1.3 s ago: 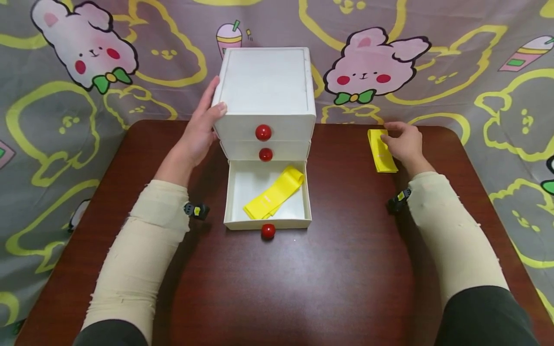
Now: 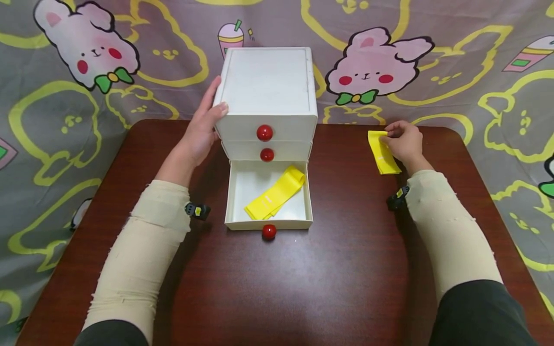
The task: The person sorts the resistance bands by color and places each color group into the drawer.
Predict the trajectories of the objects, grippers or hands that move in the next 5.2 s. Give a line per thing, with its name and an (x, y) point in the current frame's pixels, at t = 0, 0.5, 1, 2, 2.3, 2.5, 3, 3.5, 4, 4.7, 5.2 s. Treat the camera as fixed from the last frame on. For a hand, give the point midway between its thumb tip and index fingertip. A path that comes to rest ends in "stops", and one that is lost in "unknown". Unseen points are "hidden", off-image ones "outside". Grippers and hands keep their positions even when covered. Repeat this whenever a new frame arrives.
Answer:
yellow resistance band: (383, 153) (383, 153) (385, 151) (370, 146) (350, 154) (329, 161) (271, 181) (253, 199) (269, 202) (276, 200) (276, 200)
right hand: (384, 134) (386, 135) (395, 132) (394, 125) (376, 133) (356, 140) (290, 160) (260, 179) (280, 179) (295, 202) (275, 230)

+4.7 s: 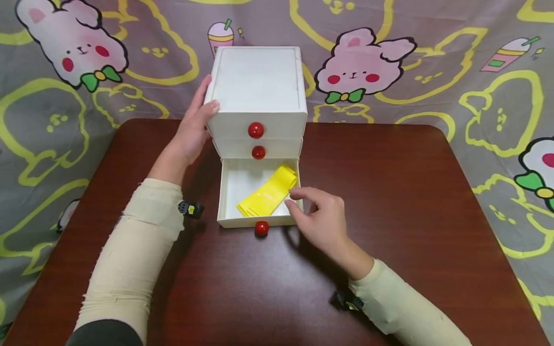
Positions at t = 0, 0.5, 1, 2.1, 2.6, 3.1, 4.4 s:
white drawer with red knob: (260, 195) (260, 195) (261, 197) (260, 195) (260, 188) (260, 181) (260, 167)
right hand: (287, 198) (268, 226) (258, 229) (260, 230) (261, 218) (261, 206) (260, 172)

